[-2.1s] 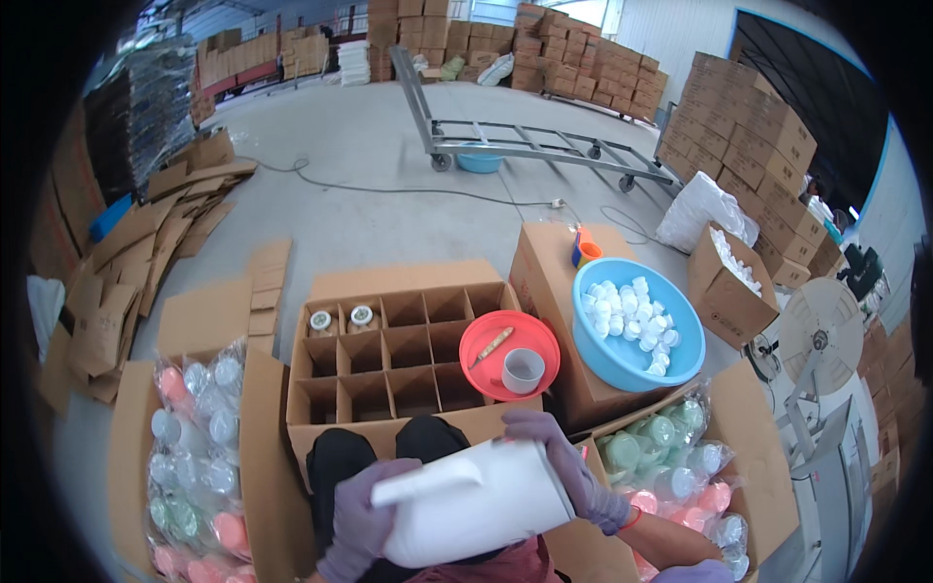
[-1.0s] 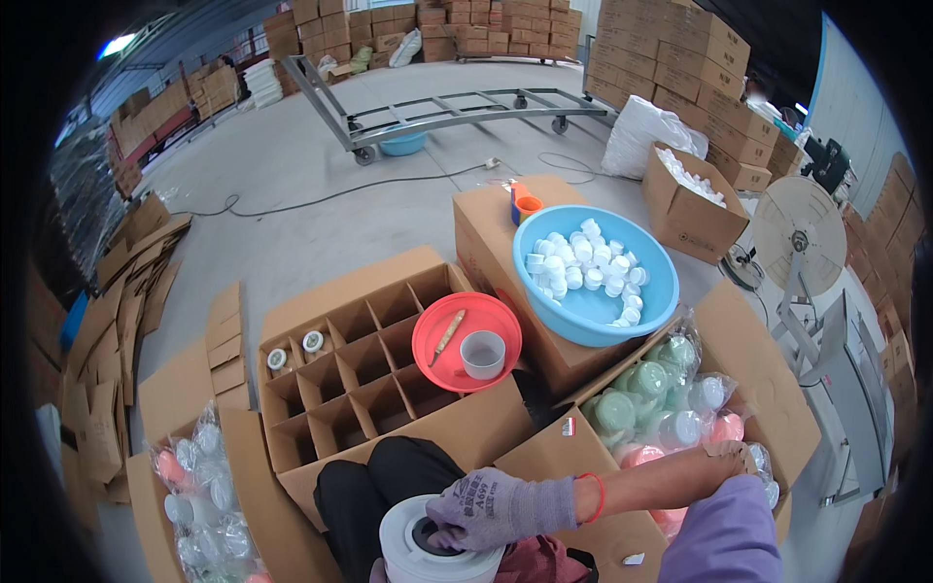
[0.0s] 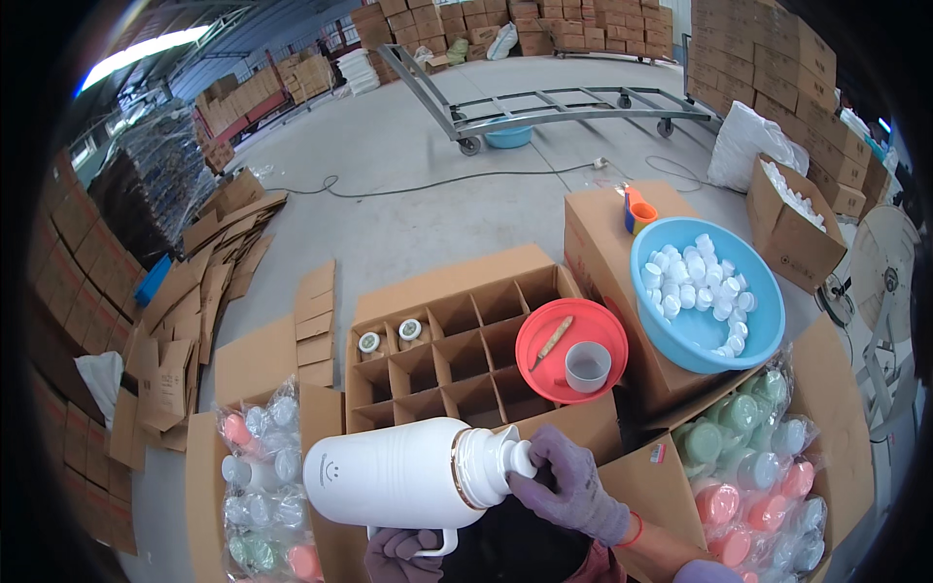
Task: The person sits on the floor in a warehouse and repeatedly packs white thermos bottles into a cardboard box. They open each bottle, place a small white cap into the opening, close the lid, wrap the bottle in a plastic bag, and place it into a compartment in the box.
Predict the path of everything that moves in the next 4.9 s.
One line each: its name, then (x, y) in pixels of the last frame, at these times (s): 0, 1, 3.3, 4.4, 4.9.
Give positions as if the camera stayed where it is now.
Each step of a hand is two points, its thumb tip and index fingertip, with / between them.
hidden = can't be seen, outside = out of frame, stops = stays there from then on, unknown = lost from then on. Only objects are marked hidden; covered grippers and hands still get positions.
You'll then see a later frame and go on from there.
white thermos bottle: (401, 474) (464, 547) (384, 492) (432, 552) (423, 532)
grey thermos cup lid: (588, 366) (588, 366) (542, 356) (433, 516) (426, 508)
small white stopper cap: (520, 459) hidden (492, 508) hidden hidden
clear plastic bag: hidden hidden hidden (241, 451) (271, 438)
left hand: (390, 523)/(381, 535) (402, 578)/(411, 565) (366, 534)/(362, 539) (388, 564)/(403, 550) (267, 431)/(269, 438)
right hand: (505, 480)/(530, 464) (557, 369)/(563, 349) (542, 380)/(547, 328) (443, 505)/(419, 487) (444, 422)/(438, 423)

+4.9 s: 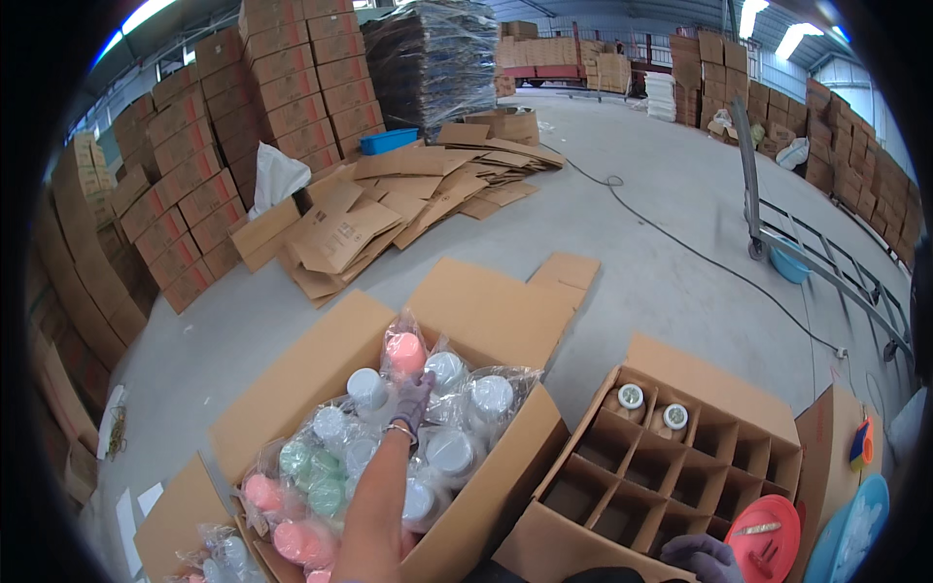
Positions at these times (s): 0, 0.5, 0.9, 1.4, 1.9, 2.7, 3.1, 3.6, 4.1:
white thermos bottle: outside outside outside outside outside outside outside (371, 414) (412, 401)
grey thermos cup lid: outside outside outside outside outside outside outside (329, 399) (410, 368)
clear plastic bag: (434, 394) (435, 351) (672, 402) (727, 466) outside outside outside (360, 413) (408, 392)
left hand: (430, 378)/(422, 383) (397, 318)/(412, 325) (447, 359)/(486, 333) (663, 484)/(660, 492) outside outside outside (377, 452)/(372, 447) (398, 434)/(394, 429)
right hand: (689, 557)/(673, 548) (618, 514)/(614, 478) (763, 375)/(740, 375) (690, 520)/(718, 487) outside outside outside outside/(531, 580) outside

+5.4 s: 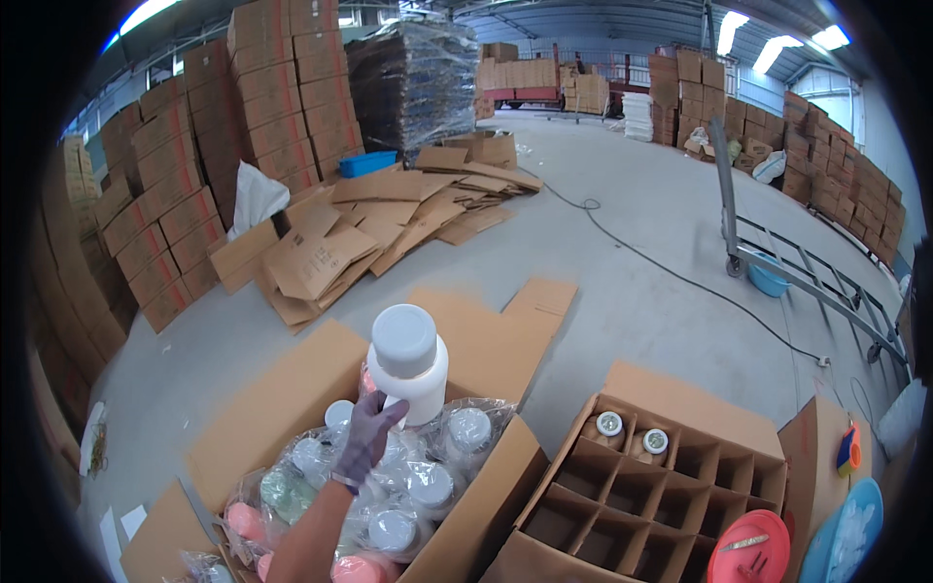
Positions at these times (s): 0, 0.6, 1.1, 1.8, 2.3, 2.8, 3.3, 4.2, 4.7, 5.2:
white thermos bottle: (407, 376) outside outside outside outside outside outside outside outside outside
grey thermos cup lid: (404, 338) hidden outside (742, 581) stops
round grey thermos base with black center: hidden hidden hidden outside outside outside (606, 516) (595, 458) outside outside
silver glass thermos liner: (653, 445) (653, 445) (653, 445) (653, 445) (653, 445) (653, 445) (653, 445) (687, 498) outside hidden
left hand: (407, 410)/(405, 396) outside outside/(711, 582) outside outside outside (608, 513)/(606, 505) (655, 513)/(660, 478) outside outside

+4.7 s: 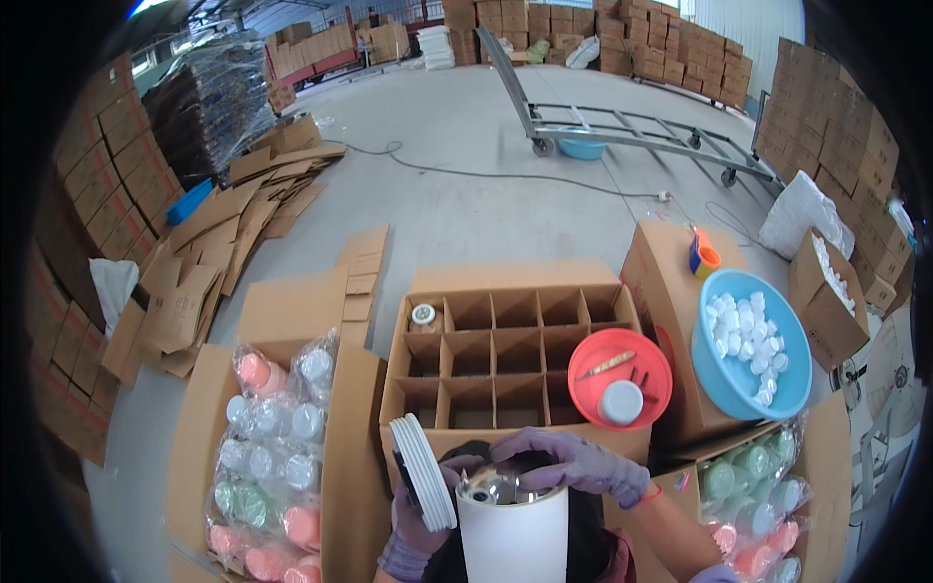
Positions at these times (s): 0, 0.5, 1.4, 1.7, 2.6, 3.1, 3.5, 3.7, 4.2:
white thermos bottle: (513, 536) (516, 548) (610, 505) (602, 506) (571, 510) (562, 544) outside outside (556, 560)
round grey thermos base with black center: (421, 471) (508, 482) hidden hidden hidden (612, 486) (585, 556) (576, 573) hidden
left hand: (443, 474)/(450, 464) (491, 499)/(502, 467) (523, 528)/(530, 499) (507, 520)/(516, 492) (486, 507)/(497, 489) (470, 502)/(484, 495) (530, 575)/(539, 572) (524, 571)/(535, 574) (483, 558)/(471, 516)
right hand: (518, 486)/(498, 453) (566, 447)/(550, 442) (634, 512)/(608, 481) outside (636, 473)/(617, 447) (646, 503)/(635, 467) outside/(594, 565) outside (557, 527)/(531, 485)

